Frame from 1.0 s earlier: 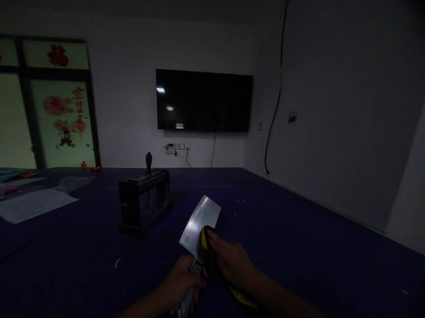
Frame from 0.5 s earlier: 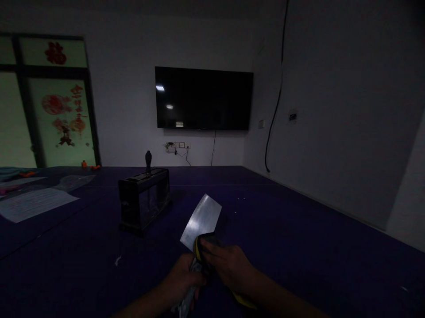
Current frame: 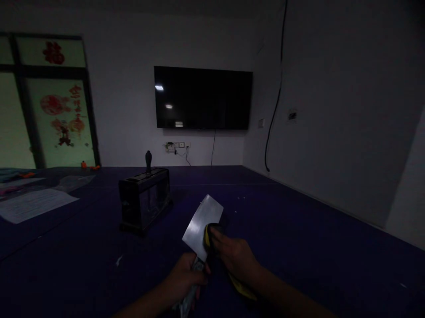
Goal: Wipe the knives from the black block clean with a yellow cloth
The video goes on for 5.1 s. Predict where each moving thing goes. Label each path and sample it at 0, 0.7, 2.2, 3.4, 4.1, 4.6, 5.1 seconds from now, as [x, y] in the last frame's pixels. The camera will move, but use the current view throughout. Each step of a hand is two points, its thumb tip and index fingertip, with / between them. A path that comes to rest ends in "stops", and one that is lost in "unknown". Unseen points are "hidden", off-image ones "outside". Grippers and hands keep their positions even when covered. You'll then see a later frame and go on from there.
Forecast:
yellow and grey cloth: [212, 240] [209, 247] [213, 236] [224, 233] stops
left hand: [205, 281]/[209, 271] [205, 282]/[208, 274] [205, 284]/[208, 274] [205, 289]/[209, 279] [205, 286]/[208, 276] [204, 290]/[209, 280] [201, 286]/[208, 272]
right hand: [222, 252]/[207, 244] [216, 263]/[199, 253] [223, 250]/[208, 234] [231, 241]/[220, 220] [229, 245]/[214, 228] [231, 238]/[221, 219] [229, 242]/[217, 223]

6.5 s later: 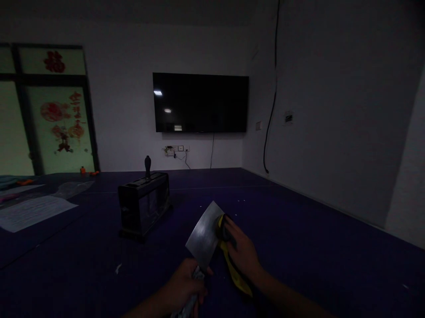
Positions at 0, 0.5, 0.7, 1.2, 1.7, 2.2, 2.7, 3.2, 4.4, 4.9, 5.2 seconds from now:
steel cleaver: [203, 241] [204, 242] [203, 241] [206, 233] [207, 230] [207, 231] [202, 242] [203, 241] [206, 245] stops
yellow and grey cloth: [224, 237] [225, 237] [221, 236] [206, 252] [209, 248] [207, 250] [214, 242] [212, 244] [226, 233] [221, 233] [226, 233]
left hand: [203, 292]/[210, 270] [202, 294]/[210, 271] [202, 292]/[210, 271] [204, 293]/[207, 293] [204, 294]/[210, 284] [204, 293]/[207, 291] [203, 296]/[211, 274] [203, 296]/[212, 275] stops
right hand: [231, 243]/[221, 223] [231, 243]/[222, 222] [229, 246]/[217, 228] [217, 274]/[196, 262] [219, 266]/[198, 252] [218, 271]/[196, 256] [226, 256]/[206, 240] [224, 259]/[204, 244] [234, 241]/[220, 223] [232, 247]/[214, 229] [235, 240]/[222, 223]

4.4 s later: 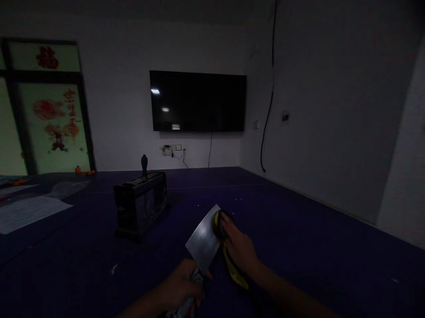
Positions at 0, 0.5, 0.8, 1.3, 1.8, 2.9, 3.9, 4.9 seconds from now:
steel cleaver: [203, 244] [203, 243] [203, 244] [202, 243] [206, 246] [211, 232] [207, 243] [207, 245]
yellow and grey cloth: [223, 232] [219, 232] [224, 232] [222, 233] [221, 231] [206, 250] [211, 242] [214, 240]
left hand: [200, 298]/[209, 277] [201, 296]/[210, 276] [200, 298]/[210, 277] [200, 298]/[209, 276] [200, 300]/[211, 281] [201, 300]/[212, 269] [202, 300]/[213, 286] [203, 302]/[213, 285]
right hand: [232, 240]/[218, 222] [229, 246]/[211, 229] [232, 239]/[219, 222] [230, 242]/[217, 225] [230, 244]/[214, 226] [212, 274]/[189, 258] [219, 259]/[199, 242] [222, 256]/[201, 236]

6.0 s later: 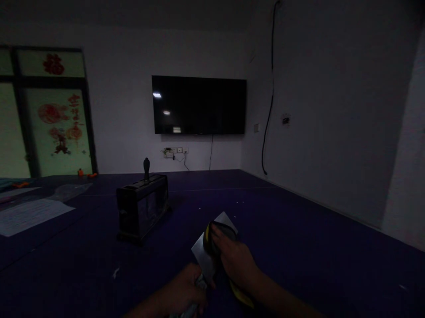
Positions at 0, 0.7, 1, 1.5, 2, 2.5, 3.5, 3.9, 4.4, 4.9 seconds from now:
yellow and grey cloth: [218, 240] [221, 238] [221, 238] [228, 236] [223, 237] [230, 234] [229, 235] [227, 235] [227, 236] [225, 232]
left hand: [203, 307]/[214, 289] [203, 306]/[214, 289] [202, 308]/[214, 290] [202, 309]/[215, 291] [202, 308]/[214, 290] [201, 308]/[214, 291] [202, 305]/[212, 285] [201, 298]/[210, 277] [200, 297]/[209, 276] [202, 308]/[214, 291]
right hand: [227, 254]/[208, 234] [230, 253]/[211, 234] [230, 252]/[211, 233] [235, 243]/[220, 225] [232, 249]/[214, 230] [237, 240]/[223, 221] [236, 241]/[224, 221] [236, 243]/[223, 224] [236, 243]/[222, 226] [233, 241]/[217, 224]

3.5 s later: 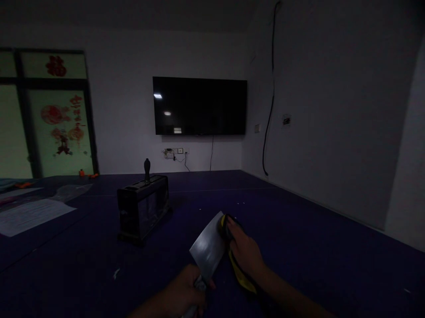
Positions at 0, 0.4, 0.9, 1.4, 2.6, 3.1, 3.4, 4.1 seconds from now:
steel cleaver: [208, 251] [203, 247] [202, 247] [209, 254] [201, 244] [204, 248] [207, 251] [204, 246]
yellow and grey cloth: [229, 237] [228, 237] [228, 238] [226, 233] [226, 238] [223, 239] stops
left hand: [203, 307]/[212, 287] [201, 300]/[210, 279] [200, 300]/[209, 278] [202, 311]/[214, 293] [200, 292]/[209, 273] [202, 300]/[211, 279] [202, 306]/[214, 287] [202, 298]/[212, 280]
right hand: [236, 242]/[224, 222] [236, 245]/[223, 225] [236, 245]/[223, 227] [233, 243]/[217, 225] [232, 248]/[217, 232] [231, 251]/[214, 234] [228, 250]/[210, 232] [227, 253]/[210, 235]

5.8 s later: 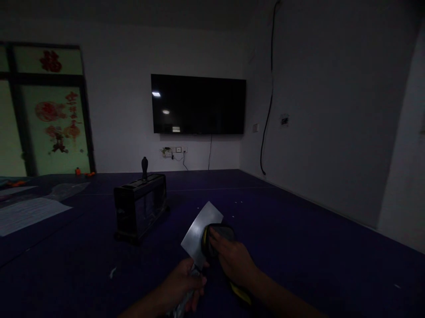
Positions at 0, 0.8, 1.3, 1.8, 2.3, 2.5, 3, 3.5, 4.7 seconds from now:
steel cleaver: [199, 239] [201, 241] [196, 239] [195, 238] [203, 238] [206, 238] [200, 236] [195, 236] [208, 228]
yellow and grey cloth: [216, 240] [213, 239] [214, 241] [215, 244] [209, 241] [208, 240] [209, 244] [211, 247] [204, 248]
left hand: [207, 279]/[207, 266] [209, 289]/[210, 277] [206, 277]/[203, 274] [204, 273]/[202, 272] [208, 289]/[208, 284] [209, 291]/[206, 295] [207, 284]/[208, 282] [203, 273]/[201, 271] [208, 292]/[209, 290]
right hand: [223, 256]/[206, 239] [221, 258]/[202, 241] [221, 259]/[203, 242] [221, 260]/[204, 244] [217, 263]/[197, 243] [215, 263]/[195, 241] [216, 265]/[196, 248] [217, 269]/[198, 253] [207, 274]/[187, 254]

